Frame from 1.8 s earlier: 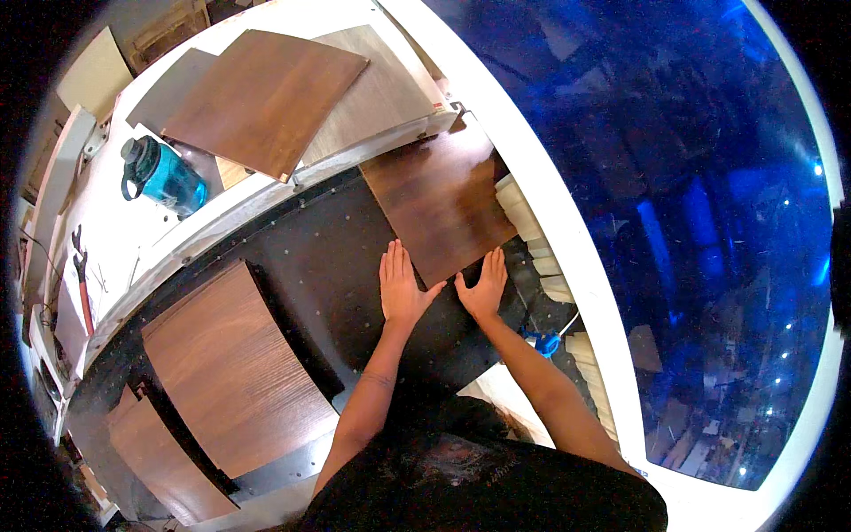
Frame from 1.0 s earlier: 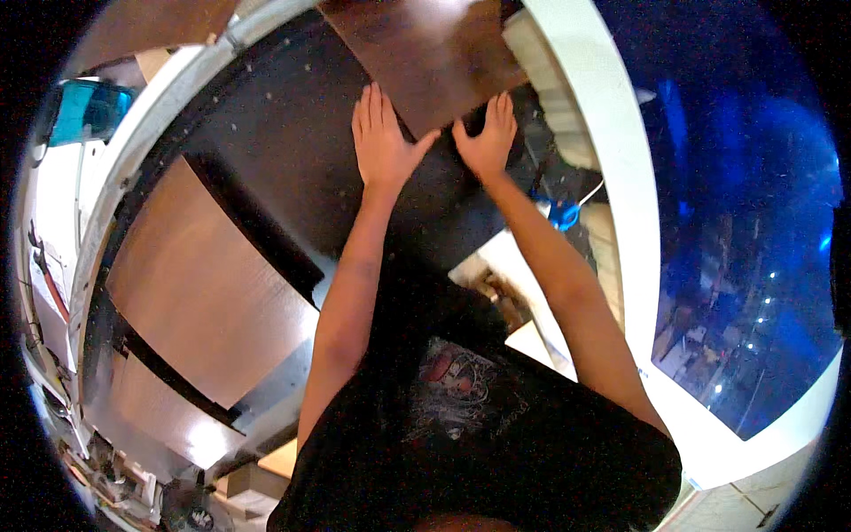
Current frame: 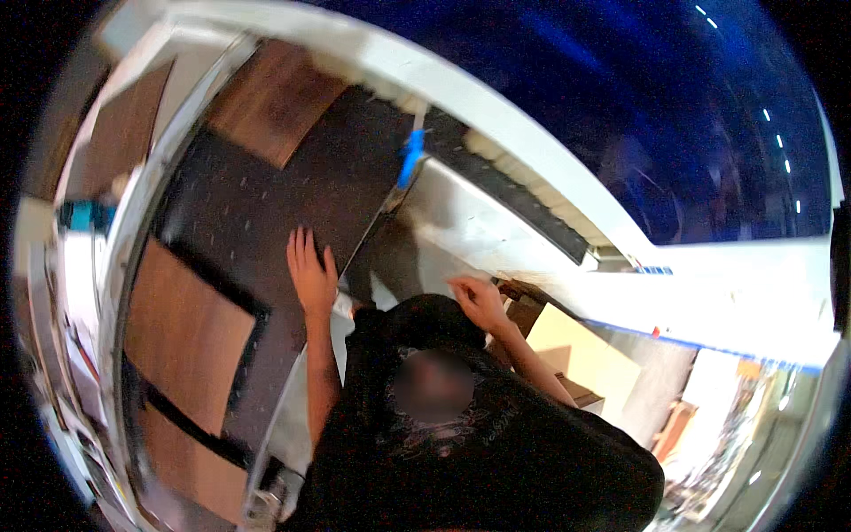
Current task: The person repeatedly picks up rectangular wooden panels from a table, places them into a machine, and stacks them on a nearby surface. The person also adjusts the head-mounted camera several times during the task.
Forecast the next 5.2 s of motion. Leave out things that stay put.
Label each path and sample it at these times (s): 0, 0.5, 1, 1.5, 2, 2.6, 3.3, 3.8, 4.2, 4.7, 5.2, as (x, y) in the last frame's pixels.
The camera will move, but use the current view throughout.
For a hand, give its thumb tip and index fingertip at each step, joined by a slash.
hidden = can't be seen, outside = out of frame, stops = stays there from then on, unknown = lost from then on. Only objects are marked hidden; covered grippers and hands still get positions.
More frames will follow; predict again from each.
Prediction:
left hand: (326, 248)/(310, 231) (339, 283)/(325, 267) (420, 374)/(415, 373) (476, 400)/(485, 395) (494, 432)/(492, 422) outside/(465, 519) outside outside unknown
right hand: (456, 288)/(450, 282) (635, 325)/(635, 328) (657, 325)/(660, 325) (656, 316)/(652, 308) (540, 286)/(531, 274) (482, 432)/(467, 425) (384, 445)/(376, 437) (352, 393)/(350, 388) (397, 336)/(396, 335) (496, 363)/(487, 339) (445, 400)/(432, 382)

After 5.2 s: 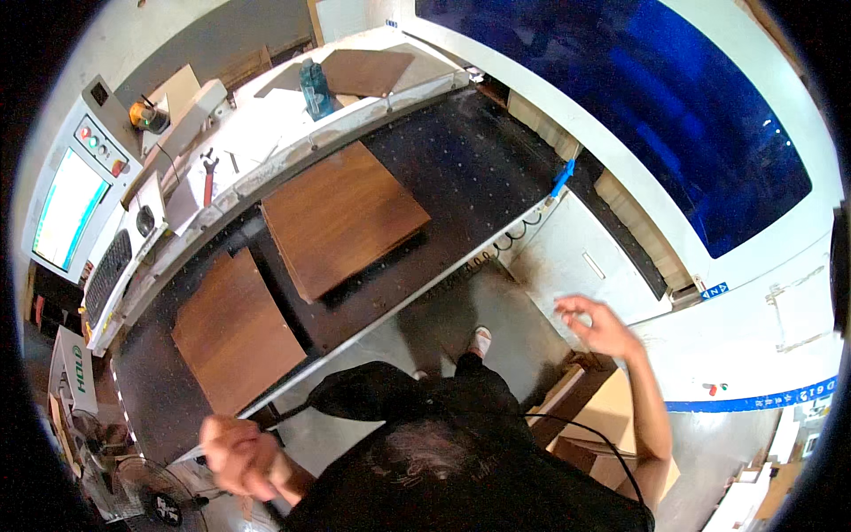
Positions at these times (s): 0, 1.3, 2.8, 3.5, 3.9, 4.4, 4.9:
left hand: (271, 490)/(245, 447) (394, 326)/(402, 331) (602, 344)/(581, 342) (371, 531)/(403, 453) (367, 419)/(396, 379) (457, 221)/(503, 223) (486, 160)/(508, 188)
right hand: (567, 317)/(560, 301) (545, 400)/(495, 359) (770, 326)/(793, 328) (548, 354)/(550, 354) (540, 345)/(542, 350) (535, 326)/(537, 332) (584, 232)/(591, 223)

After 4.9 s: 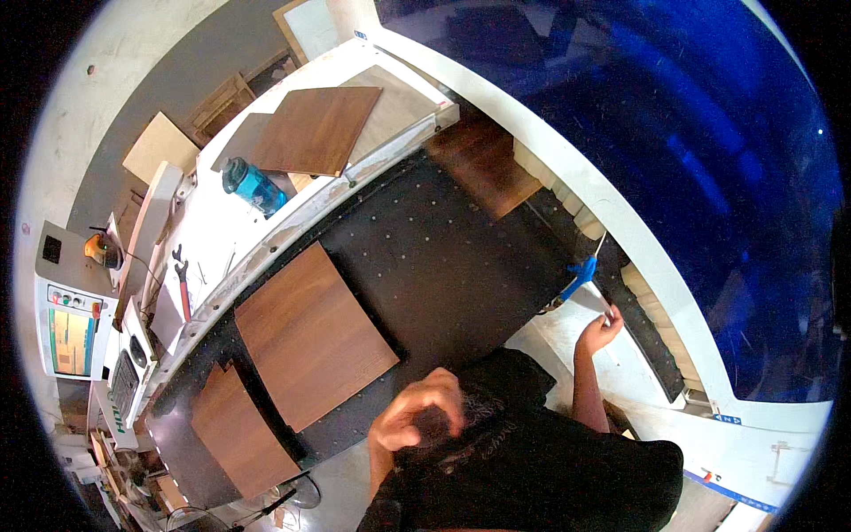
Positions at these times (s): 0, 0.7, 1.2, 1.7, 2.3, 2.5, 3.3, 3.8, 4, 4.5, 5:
brown wooden panel: (484, 162) (441, 200) (433, 215) (434, 222) (432, 220) (441, 227) (380, 304) (229, 436) (230, 458) (249, 456) (249, 446)
brown wooden panel: (314, 334) (314, 334) (314, 334) (314, 334) (314, 334) (314, 334) (314, 334) (314, 334) (312, 334) (355, 355) (415, 301)
left hand: (409, 440)/(457, 424) (454, 461)/(455, 456) (515, 379)/(506, 359) (251, 464)/(288, 458) (416, 265)/(374, 267) (393, 266)/(379, 276) (341, 372)/(337, 359) (253, 506)/(247, 492) (256, 518)/(250, 506) (273, 500)/(275, 492) (315, 451)/(304, 439)
right hand: (601, 318)/(611, 307) (506, 229)/(520, 210) (494, 217)/(509, 197) (493, 252)/(508, 232) (499, 245)/(522, 234) (519, 234)/(521, 240) (584, 291)/(608, 284) (405, 361)/(394, 323) (402, 348)/(398, 331) (423, 355)/(425, 346) (522, 279)/(515, 269)

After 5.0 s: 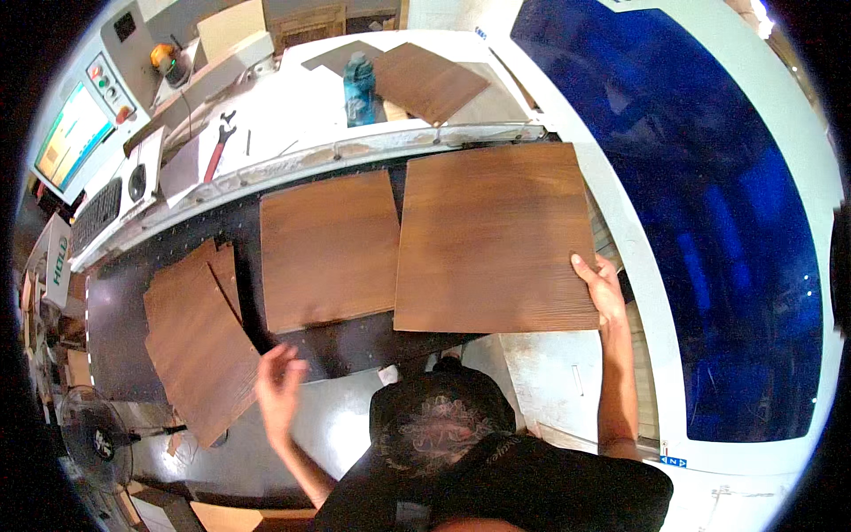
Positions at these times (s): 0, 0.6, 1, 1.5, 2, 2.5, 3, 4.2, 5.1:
brown wooden panel: (495, 239) (553, 233) (539, 165) (517, 206) (513, 208) (522, 182) (523, 181) (533, 189) (533, 189)
left hand: (302, 363)/(289, 349) (488, 265)/(506, 252) (541, 280)/(536, 263) (469, 255)/(467, 250) (485, 271)/(461, 230) (510, 240)/(492, 212) (516, 240)/(497, 215) (500, 302)/(501, 293) (453, 363)/(449, 362)
right hand: (573, 261)/(565, 255) (613, 253)/(601, 242) (553, 188)/(557, 180) (473, 239)/(486, 219) (507, 275)/(539, 262) (530, 242)/(551, 232) (531, 247)/(553, 236) (548, 419)/(548, 413) (626, 523)/(627, 530)

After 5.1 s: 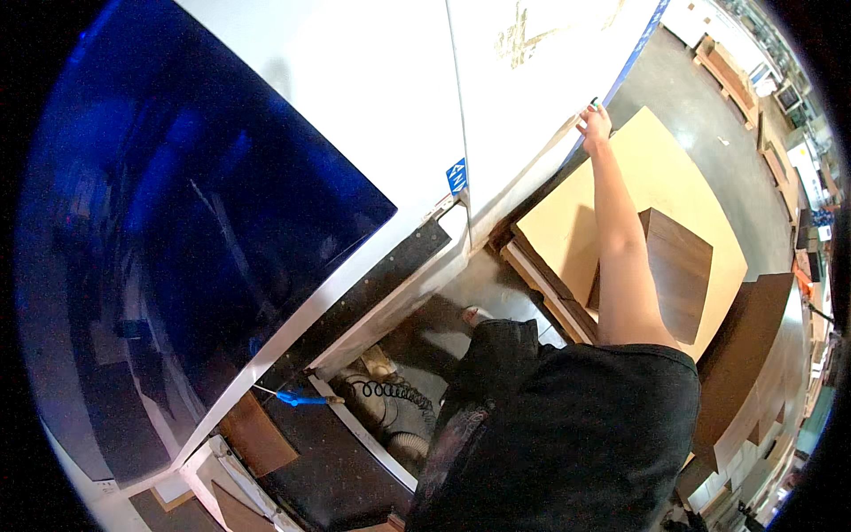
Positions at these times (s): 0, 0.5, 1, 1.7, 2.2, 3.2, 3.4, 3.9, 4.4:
blue air blow gun with coiled hose: (298, 399) (298, 399) (298, 399) (289, 395) (373, 426) (480, 480) (499, 491) (511, 500) outside
left hand: (430, 417)/(432, 417) (428, 399)/(436, 399) (510, 422)/(510, 422) (419, 466)/(421, 458) (410, 477)/(404, 478) (448, 493)/(430, 496) (487, 505)/(473, 506) outside outside
right hand: (583, 113)/(592, 102) (495, 230)/(493, 234) (396, 379)/(374, 363) (287, 367)/(298, 364) (384, 408)/(400, 401) (481, 463)/(485, 453) (501, 477)/(505, 465) (504, 475)/(510, 467) outside/(539, 519)

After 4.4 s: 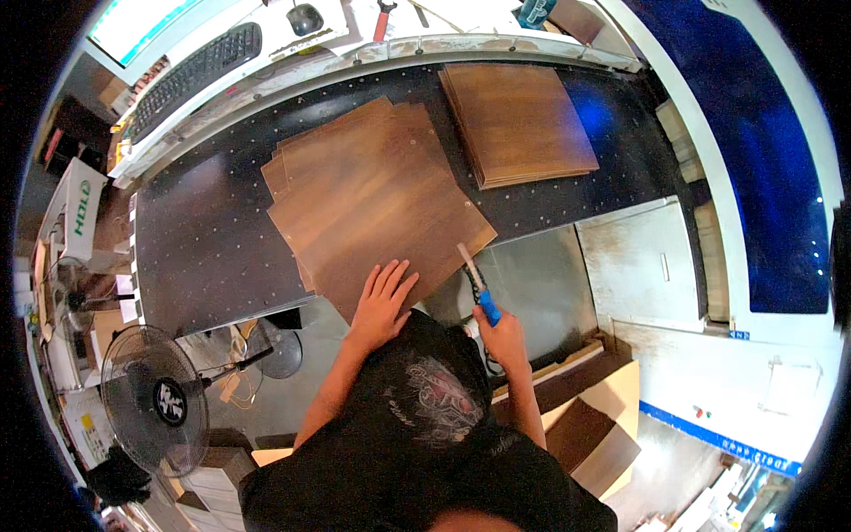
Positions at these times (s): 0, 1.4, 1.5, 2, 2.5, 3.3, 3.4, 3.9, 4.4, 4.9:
brown wooden panel: (379, 219) (372, 209) (370, 203) (363, 184) stops
blue air blow gun with coiled hose: (487, 306) (544, 271) (585, 285) (484, 400) (496, 398) (638, 317) (642, 313) (639, 285) (690, 231) (684, 181)
left hand: (410, 315)/(415, 275) (299, 217)/(281, 204) (301, 214)/(284, 198) (486, 243)/(492, 221) (557, 280)/(563, 274) (622, 215)/(617, 218) (623, 212)/(620, 215) (617, 192)/(615, 189) (608, 175)/(604, 167) (610, 157)/(608, 162)
right hand: (481, 307)/(494, 324) (524, 272)/(523, 302) (565, 279)/(552, 307) (472, 388)/(464, 397) (490, 386)/(478, 393) (623, 320)/(620, 334) (627, 317)/(624, 331) (628, 293)/(629, 306) (676, 238)/(674, 251) (670, 188)/(667, 203)

